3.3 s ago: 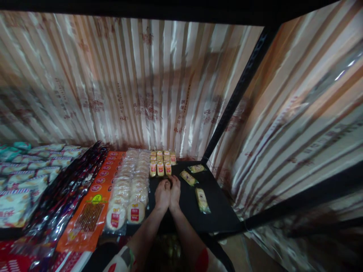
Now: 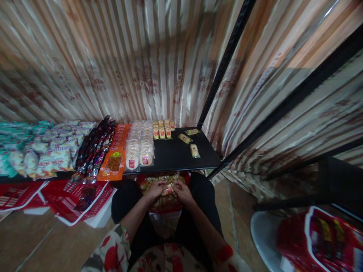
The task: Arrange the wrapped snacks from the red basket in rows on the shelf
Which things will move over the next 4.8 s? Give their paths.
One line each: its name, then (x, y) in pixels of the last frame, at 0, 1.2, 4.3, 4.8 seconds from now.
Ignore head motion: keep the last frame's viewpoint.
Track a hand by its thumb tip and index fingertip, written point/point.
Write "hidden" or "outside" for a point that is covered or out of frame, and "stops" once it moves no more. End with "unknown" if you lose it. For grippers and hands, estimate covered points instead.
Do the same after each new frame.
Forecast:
small yellow wrapped cake with red label: (168, 190) (167, 166) (157, 138) (157, 138)
left hand: (166, 187)/(169, 184) (165, 167)/(165, 164) unknown
right hand: (172, 185)/(173, 184) (172, 172)/(171, 170) unknown

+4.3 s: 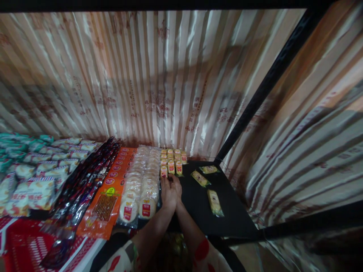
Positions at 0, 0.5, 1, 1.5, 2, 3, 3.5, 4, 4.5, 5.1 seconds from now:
small yellow wrapped cake with red label: hidden hidden hidden hidden hidden (164, 269) outside (163, 264) (172, 260) (181, 223)

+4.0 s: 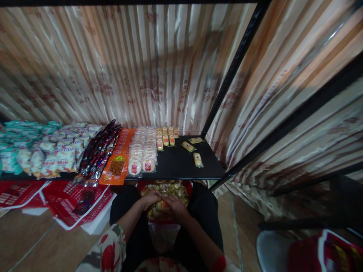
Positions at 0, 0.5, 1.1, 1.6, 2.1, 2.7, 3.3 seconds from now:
small yellow wrapped cake with red label: (163, 196) (168, 189) (174, 168) (173, 159) (172, 155) (171, 149) (169, 144)
left hand: (161, 200)/(163, 199) (167, 183)/(167, 187) (170, 174)/(171, 171) (171, 165)/(172, 163) (170, 160)/(172, 158) (171, 153)/(171, 151) (169, 149)/(168, 146)
right hand: (164, 210)/(160, 197) (170, 195)/(170, 188) (173, 172)/(175, 170) (174, 163)/(174, 161) (174, 160)/(173, 156) (173, 154)/(172, 150) (171, 150)/(171, 146)

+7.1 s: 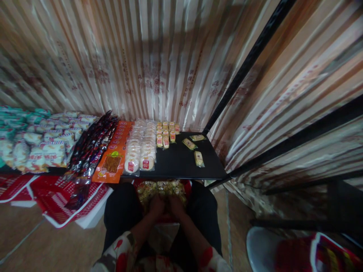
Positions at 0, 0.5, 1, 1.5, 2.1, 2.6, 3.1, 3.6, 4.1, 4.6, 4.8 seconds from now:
small yellow wrapped cake with red label: hidden (166, 194) (171, 190) (171, 184) (174, 173) (176, 162) (177, 153) (177, 143) (175, 140) stops
left hand: (161, 201)/(162, 196) (161, 199)/(161, 187) (168, 194)/(167, 191) (170, 189)/(169, 188) (173, 178)/(173, 178) (172, 171)/(174, 165) (174, 157)/(175, 154) (176, 149)/(176, 145) (175, 148)/(175, 143) (173, 149)/(172, 142) (172, 149)/(171, 142)
right hand: (168, 203)/(166, 198) (173, 199)/(168, 184) (173, 184)/(172, 178) (173, 173)/(173, 170) (175, 174)/(175, 170) (177, 164)/(178, 159) (178, 155)/(179, 151) (178, 145)/(179, 141) (176, 143)/(176, 139) (174, 141)/(175, 137) (174, 141)/(174, 136)

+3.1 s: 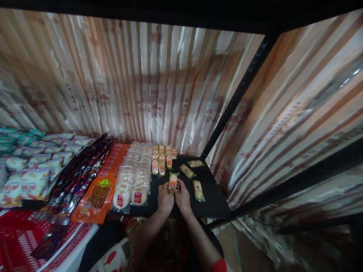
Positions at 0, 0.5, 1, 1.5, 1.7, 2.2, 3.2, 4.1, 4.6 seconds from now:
small yellow wrapped cake with red label: (173, 182) (173, 170) (171, 167) (170, 166) stops
left hand: (170, 189)/(170, 184) (171, 178)/(171, 173) (170, 177)/(171, 170) (168, 177)/(168, 169) (167, 177)/(166, 169) (166, 178)/(165, 169) (163, 179)/(164, 169) stops
right hand: (173, 186)/(175, 180) (174, 172)/(175, 168) (172, 170)/(172, 165) (170, 168)/(171, 162) (170, 168)/(170, 162) (170, 167)/(170, 163) (170, 167)/(171, 164) (169, 167)/(170, 164) (170, 168)/(173, 165)

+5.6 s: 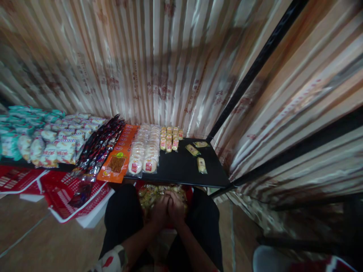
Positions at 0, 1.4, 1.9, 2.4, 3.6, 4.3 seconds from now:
small yellow wrapped cake with red label: hidden hidden hidden (160, 196) (168, 182) (171, 170)
left hand: (170, 205)/(173, 199) (155, 207)/(155, 200) (157, 201)/(158, 200) unknown

